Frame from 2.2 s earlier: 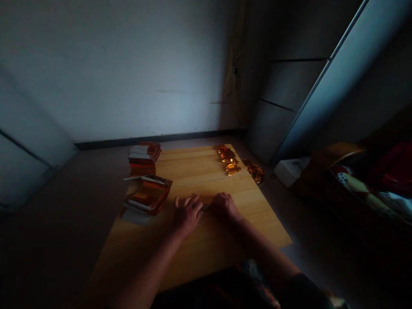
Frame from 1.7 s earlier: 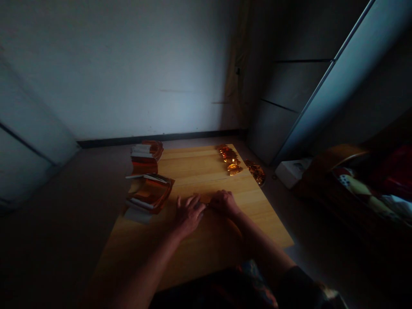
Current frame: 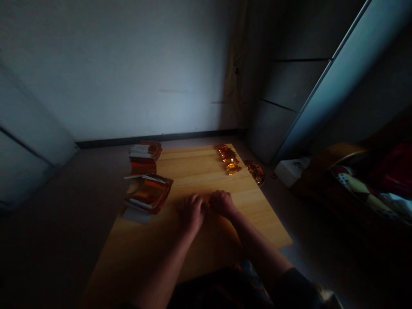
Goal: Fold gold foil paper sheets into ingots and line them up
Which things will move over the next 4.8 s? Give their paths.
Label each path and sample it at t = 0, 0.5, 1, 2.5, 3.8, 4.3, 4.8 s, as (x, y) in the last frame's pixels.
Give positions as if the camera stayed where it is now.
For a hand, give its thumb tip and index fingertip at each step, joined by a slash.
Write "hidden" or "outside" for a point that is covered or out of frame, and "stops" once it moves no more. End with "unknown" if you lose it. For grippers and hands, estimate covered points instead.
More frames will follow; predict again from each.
left hand: (203, 206)/(204, 204) (199, 204)/(205, 203) (196, 210)/(207, 207) (192, 214)/(202, 209) (199, 210)/(201, 211) (199, 208)/(200, 211) (194, 213)/(202, 210)
right hand: (213, 202)/(210, 203) (213, 205)/(211, 207) (210, 208)/(207, 208) (208, 208)/(202, 206) (208, 210)/(206, 209) (205, 212)/(202, 209) (204, 208)/(203, 207)

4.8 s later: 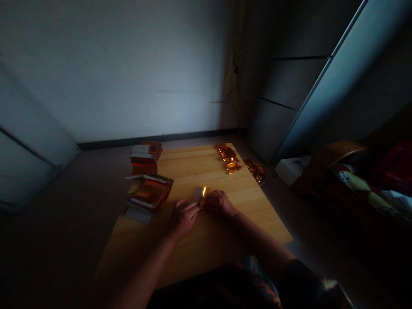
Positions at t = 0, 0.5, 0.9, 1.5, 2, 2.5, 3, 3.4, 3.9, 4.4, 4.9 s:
left hand: (194, 212)/(202, 209) (192, 214)/(201, 210) (195, 216)/(201, 209) (196, 217)/(203, 210) (197, 215)/(203, 211) (201, 210)/(200, 213) (191, 202)/(192, 204) (190, 207)/(193, 208) (193, 208)/(192, 210) (193, 206)/(194, 209) (191, 209)/(194, 210)
right hand: (204, 207)/(204, 206) (203, 202)/(205, 203) (202, 202)/(204, 202) (202, 201)/(204, 202) (207, 199)/(205, 201) (209, 198)/(206, 199) (199, 213)/(200, 217) (203, 211)/(204, 214) (205, 207)/(207, 210) (205, 203)/(207, 206) (207, 204)/(207, 206)

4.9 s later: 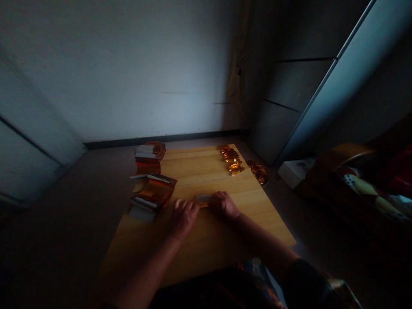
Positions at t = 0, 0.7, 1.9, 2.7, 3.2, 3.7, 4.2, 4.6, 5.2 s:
left hand: (193, 209)/(196, 211) (192, 216)/(201, 211) (193, 217)/(203, 209) (196, 203)/(198, 205) (197, 205)/(199, 205) (197, 205)/(201, 200) (203, 208)/(202, 201) (201, 209)/(202, 203) (201, 209)/(203, 200)
right hand: (209, 205)/(209, 206) (208, 202)/(210, 202) (210, 199)/(209, 199) (206, 212)/(204, 213) (208, 214)/(207, 211) (205, 209)/(203, 212) (206, 209)/(203, 209) (206, 211)/(204, 211) (205, 206)/(206, 205)

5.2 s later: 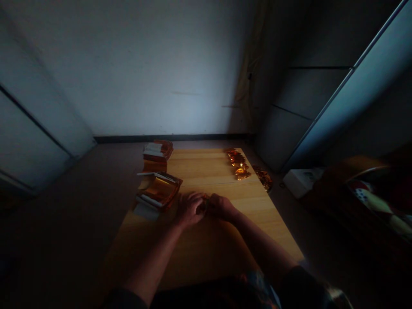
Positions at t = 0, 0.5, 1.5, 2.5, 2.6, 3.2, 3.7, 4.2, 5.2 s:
right hand: (208, 209)/(209, 207) (211, 208)/(210, 207) (208, 209)/(204, 205) (208, 207)/(208, 206) (207, 207)/(207, 205) (204, 208)/(204, 203) (209, 207)/(207, 205) (209, 206)/(207, 207) (212, 213)/(214, 215)

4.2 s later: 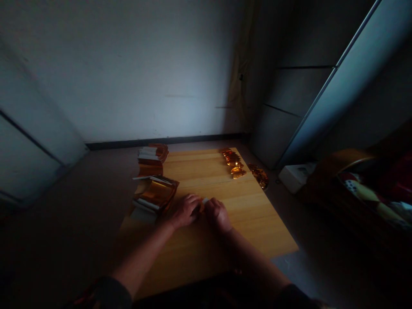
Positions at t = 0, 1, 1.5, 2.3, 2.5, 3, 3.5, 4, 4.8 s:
left hand: (198, 211)/(204, 205) (200, 210)/(207, 204) (202, 205)/(205, 202) (198, 202)/(206, 196) (199, 201)/(205, 196) (203, 201)/(206, 201) (201, 203)/(204, 206) (204, 207)/(209, 205) (200, 212)/(207, 209)
right hand: (207, 207)/(205, 207) (210, 213)/(212, 215) (212, 209)/(209, 208) (217, 202)/(214, 203) (218, 202)/(215, 203) (217, 204)/(215, 206) (217, 202)/(216, 203) (217, 198)/(215, 200) (214, 199)/(213, 199)

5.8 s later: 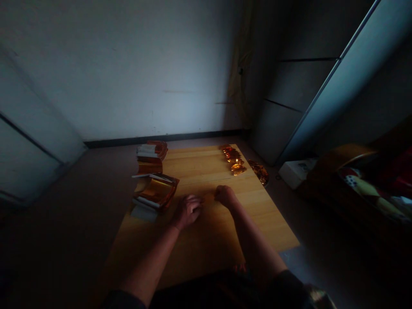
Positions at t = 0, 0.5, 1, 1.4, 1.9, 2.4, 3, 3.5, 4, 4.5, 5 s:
gold foil paper sheet: (207, 198) (208, 197) (200, 202) (199, 204) (199, 203) (200, 203) (203, 201) (209, 199) (207, 199) (207, 198) (203, 200)
left hand: (199, 209)/(203, 209) (199, 208)/(203, 209) (197, 210)/(200, 212) (196, 211)/(200, 212) (196, 211)/(197, 214) (195, 212)/(196, 214) (200, 203)/(202, 204) (205, 204)/(204, 203) (202, 201)/(204, 202) (202, 200)/(203, 203) (196, 200)/(200, 200)
right hand: (216, 199)/(215, 196) (219, 193)/(214, 190) (206, 200)/(204, 199) (202, 205)/(204, 199) (201, 206)/(203, 197) (203, 202)/(204, 196) (205, 199)/(205, 194) (215, 193)/(214, 194) (214, 200)/(211, 198) (213, 198)/(211, 197) (211, 198)/(210, 201)

